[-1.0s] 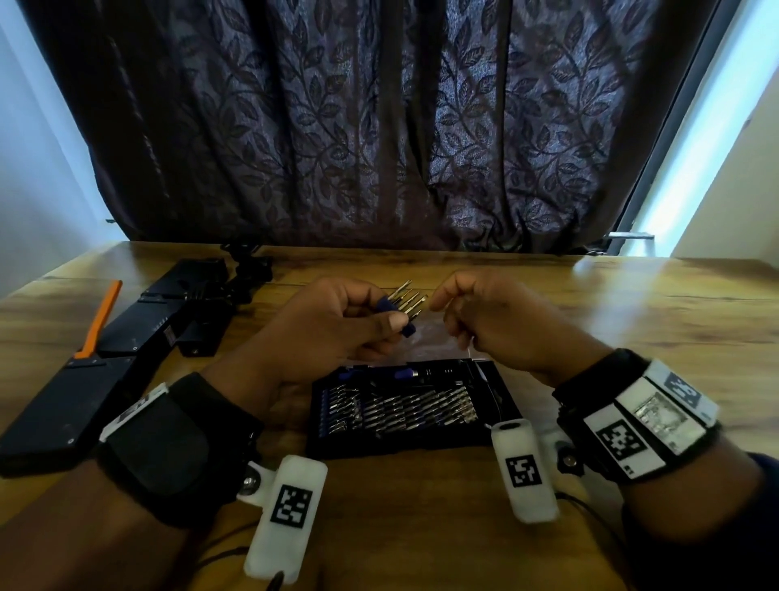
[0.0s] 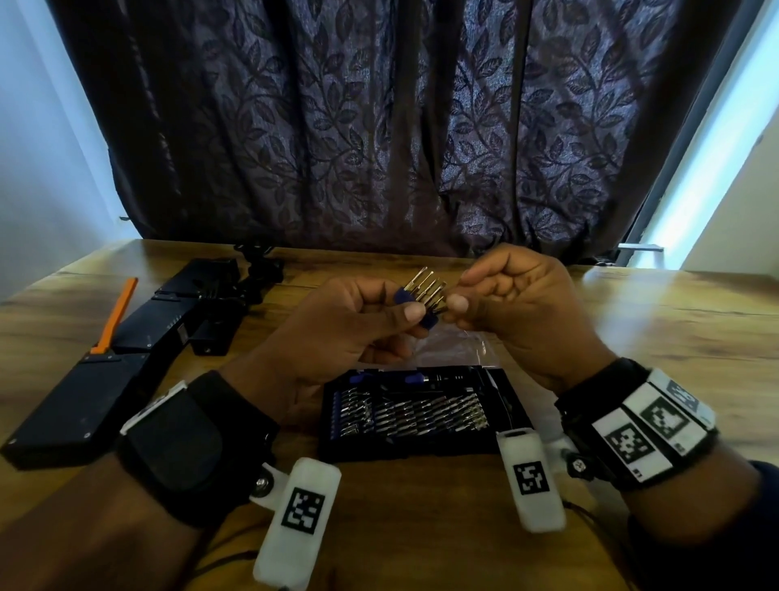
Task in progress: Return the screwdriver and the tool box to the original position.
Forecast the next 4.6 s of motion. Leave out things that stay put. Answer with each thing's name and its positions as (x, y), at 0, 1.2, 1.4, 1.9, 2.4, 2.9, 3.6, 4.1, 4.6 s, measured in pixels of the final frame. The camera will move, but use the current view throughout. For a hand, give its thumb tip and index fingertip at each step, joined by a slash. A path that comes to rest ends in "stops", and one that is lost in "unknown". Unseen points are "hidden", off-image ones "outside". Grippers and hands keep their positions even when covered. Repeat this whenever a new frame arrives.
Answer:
blue holder strip with screwdriver bits: (421, 301) (421, 301) (427, 328) (501, 416) (501, 387) (498, 389) (477, 391) (474, 395) (480, 383)
black tool box with clear lid: (420, 411) (420, 411) (420, 411) (420, 411) (420, 411) (420, 411) (420, 411) (420, 411) (411, 378)
left hand: (420, 307)/(429, 315) (421, 308)/(422, 322) (428, 316)/(424, 334) (437, 426)/(446, 384) (404, 427)/(429, 371) (400, 415)/(423, 352) (401, 416)/(422, 351) (401, 413)/(422, 350) (373, 295)/(360, 297)
right hand: (453, 306)/(464, 283) (429, 326)/(440, 287) (425, 327)/(425, 285) (467, 369)/(467, 361) (491, 359)/(480, 352) (487, 365)/(483, 364) (477, 373)/(474, 356) (450, 376)/(475, 365) (454, 302)/(473, 318)

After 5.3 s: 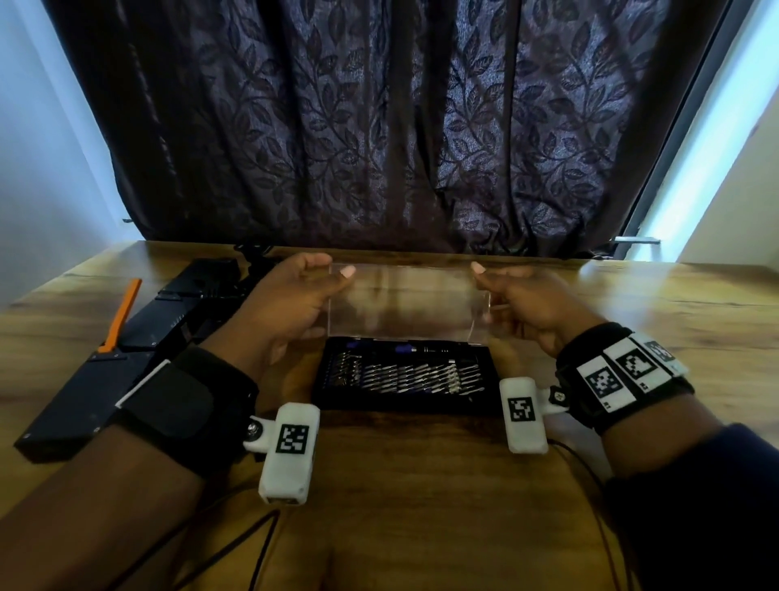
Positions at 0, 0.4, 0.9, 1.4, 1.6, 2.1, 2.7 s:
black tool box with clear lid: (407, 373) (411, 378) (415, 349) (416, 345) stops
left hand: (352, 264)/(338, 258) (337, 259)/(336, 278) (346, 296)/(338, 297) (367, 349)/(361, 321) (373, 354)/(366, 322) stops
right hand: (471, 263)/(474, 285) (480, 280)/(479, 294) (473, 307)/(483, 307) (468, 349)/(473, 323) (466, 354)/(466, 325) (463, 357)/(459, 323) (459, 352)/(458, 323)

